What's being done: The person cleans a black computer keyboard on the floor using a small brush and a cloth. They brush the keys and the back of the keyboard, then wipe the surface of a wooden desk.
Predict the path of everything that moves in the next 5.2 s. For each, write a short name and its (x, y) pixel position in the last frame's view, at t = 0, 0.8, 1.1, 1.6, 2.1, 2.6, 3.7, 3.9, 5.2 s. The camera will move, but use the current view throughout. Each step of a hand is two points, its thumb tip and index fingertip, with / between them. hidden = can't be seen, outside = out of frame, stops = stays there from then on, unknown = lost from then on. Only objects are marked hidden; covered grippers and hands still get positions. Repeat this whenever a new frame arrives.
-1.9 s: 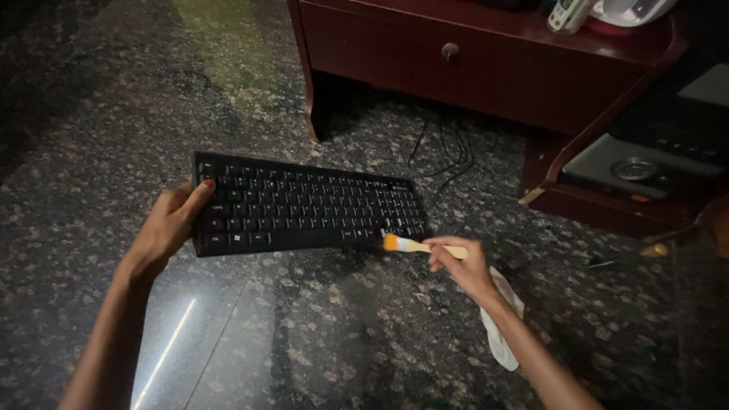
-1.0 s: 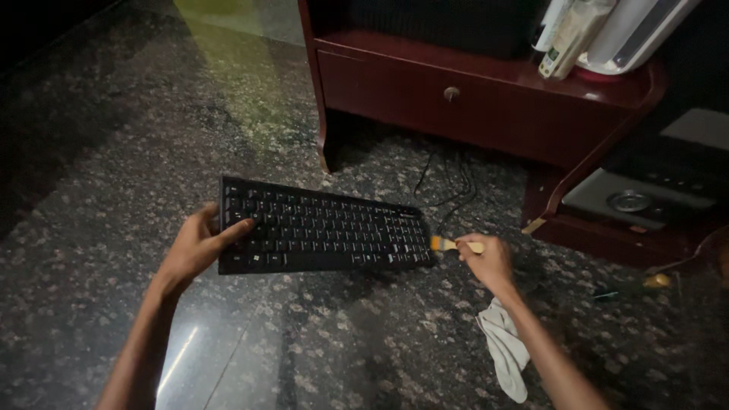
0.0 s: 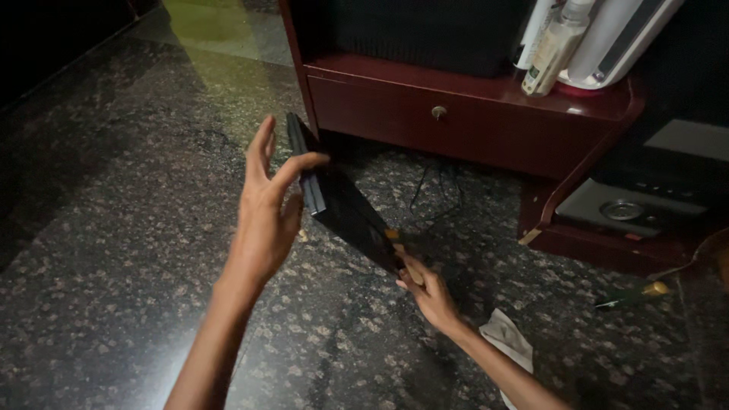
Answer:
black computer keyboard: (347, 211) (306, 213) (304, 228) (307, 228) (311, 220) (311, 231) (321, 234) (317, 234) (314, 241)
small wooden brush with orange bristles: (404, 257) (300, 224) (318, 198) (322, 201) (317, 232) (386, 241) (377, 286) (389, 286) (321, 279)
left hand: (300, 191)/(325, 161) (234, 202)/(229, 170) (235, 203)/(230, 171) (251, 202)/(248, 165) (260, 203)/(256, 166) (242, 215)/(231, 175) (230, 242)/(226, 191) (220, 254)/(218, 198) (215, 263)/(213, 219)
right hand: (403, 272)/(398, 251) (310, 209)/(296, 216) (329, 197)/(320, 196) (329, 195)/(319, 196) (325, 222)/(314, 229) (396, 236)/(389, 233) (374, 286)/(370, 286) (388, 280)/(383, 280) (316, 286)/(310, 279)

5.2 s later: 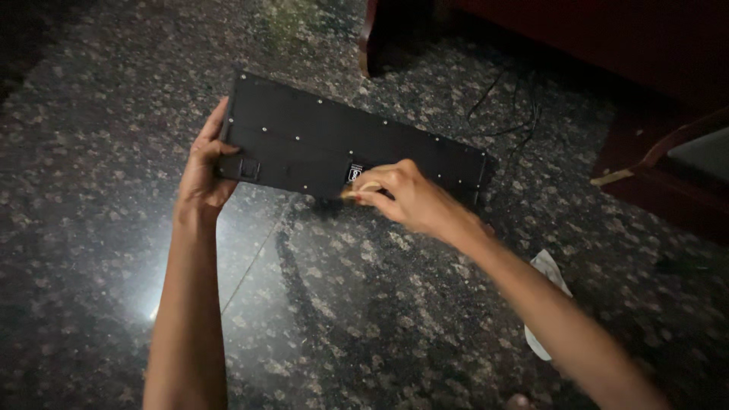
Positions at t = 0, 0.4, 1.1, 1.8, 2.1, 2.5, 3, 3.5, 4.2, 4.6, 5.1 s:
small wooden brush with orange bristles: (362, 190) (385, 196) (475, 194) (463, 210) (464, 213) (488, 187) (491, 206) (503, 195) (480, 149) (483, 151) (465, 140)
right hand: (355, 197)/(348, 188) (377, 195)/(370, 190) (485, 202)/(475, 194) (469, 215)/(462, 209) (474, 212)/(465, 215) (499, 189)/(493, 184) (500, 202)/(495, 198) (512, 197)/(503, 204) (485, 145)/(482, 143) (490, 155)/(485, 153) (477, 147)/(473, 141)

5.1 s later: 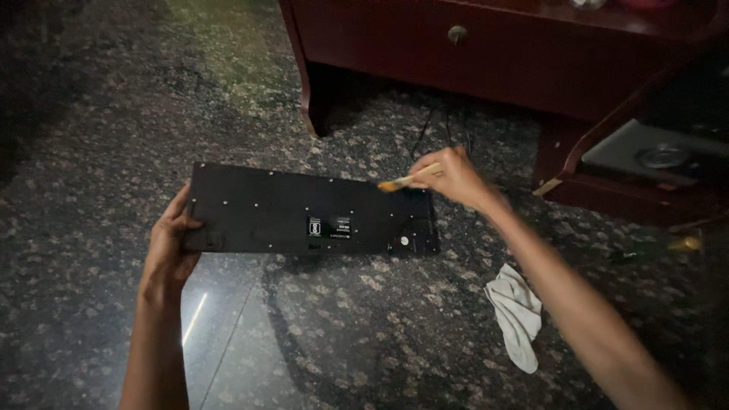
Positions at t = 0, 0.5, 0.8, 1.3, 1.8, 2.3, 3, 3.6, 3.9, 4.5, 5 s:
black computer keyboard: (312, 213) (309, 212) (311, 213) (315, 218) (322, 221) (325, 223) (320, 219) (320, 217) (321, 218) (325, 214) (330, 216)
small wooden brush with orange bristles: (410, 178) (390, 187) (346, 190) (287, 232) (221, 200) (183, 200) (187, 286) (392, 275) (344, 285) (485, 247) (556, 245)
left hand: (199, 225)/(195, 181) (198, 224)/(192, 180) (197, 224)/(196, 180) (201, 220)/(200, 177) (213, 220)/(213, 175) (216, 220)/(216, 172) (181, 177)/(222, 168) (213, 201)/(203, 170) (215, 199)/(205, 168) (212, 193)/(204, 162) (213, 193)/(211, 173)
right hand: (421, 182)/(417, 177) (409, 191)/(403, 188) (386, 184)/(381, 185) (381, 187)/(373, 187) (323, 166)/(335, 170) (281, 167)/(289, 178) (324, 217)/(330, 216) (433, 235)/(441, 243) (385, 239)/(391, 249) (488, 232)/(492, 238) (566, 245)/(558, 254)

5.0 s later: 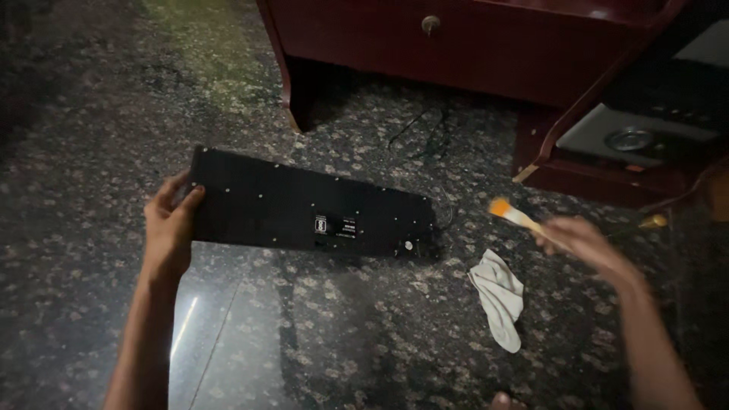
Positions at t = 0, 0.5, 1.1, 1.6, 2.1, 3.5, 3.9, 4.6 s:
black computer keyboard: (317, 210) (328, 212) (329, 211) (321, 231) (320, 222) (302, 146) (248, 202) (330, 201)
small wooden brush with orange bristles: (530, 224) (599, 293) (583, 295) stops
left hand: (199, 190)/(197, 171) (231, 181)/(223, 176) (212, 183)/(201, 180) (205, 230)/(220, 226) (208, 217)/(190, 213) (116, 237)/(147, 236) (93, 240)/(109, 252) (61, 267)/(94, 257)
right hand: (546, 230)/(538, 239) (601, 289)/(600, 270) (428, 227)/(425, 224) (382, 248)/(373, 225) (375, 226)/(375, 209) (340, 168)/(328, 168) (403, 197)/(407, 201) (347, 172)/(357, 186)

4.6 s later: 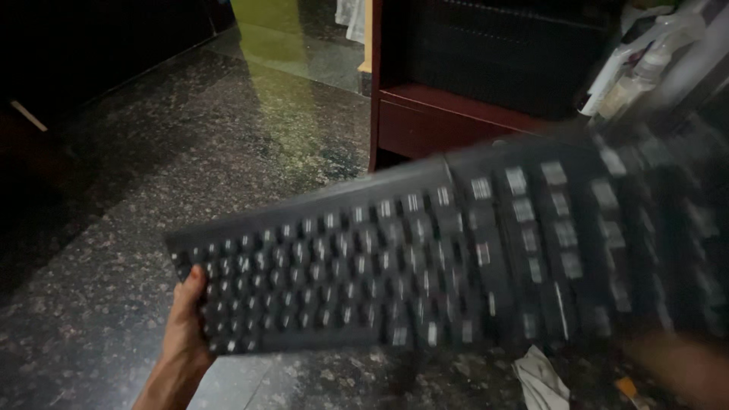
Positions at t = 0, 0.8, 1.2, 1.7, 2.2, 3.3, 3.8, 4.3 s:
black computer keyboard: (404, 262) (402, 354) (414, 301) (354, 271) (423, 332) (402, 255) (419, 273) (426, 267)
left hand: (199, 270)/(215, 267) (212, 305)/(222, 307) (207, 285)/(227, 279) (196, 283)/(205, 292) (222, 288)/(239, 288) (259, 283)/(281, 287) (269, 270)/(290, 276) (285, 282)/(289, 293)
right hand: (429, 240)/(433, 254) (527, 120)/(554, 126) (420, 271)/(437, 274) (580, 292)/(582, 295) (460, 168)/(453, 173) (466, 253)/(451, 249) (490, 287)/(472, 276) (502, 276)/(492, 264)

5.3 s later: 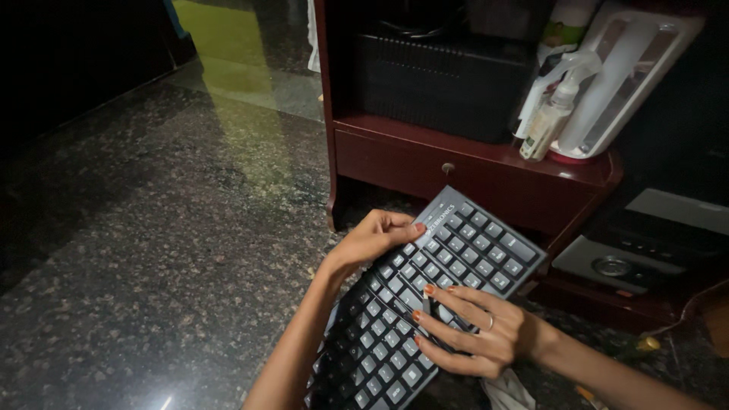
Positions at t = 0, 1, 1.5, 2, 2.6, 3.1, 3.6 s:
black computer keyboard: (399, 313) (399, 308) (408, 229) (516, 113) outside outside outside
left hand: (420, 228)/(424, 241) (408, 180)/(423, 183) (343, 159)/(326, 111) (179, 139)/(169, 117) (223, 159)/(231, 149) (232, 178)/(242, 169) (241, 191)/(251, 185)
right hand: (432, 346)/(421, 338) (416, 355)/(406, 344) (458, 232)/(447, 224) (661, 118)/(611, 95) outside outside outside

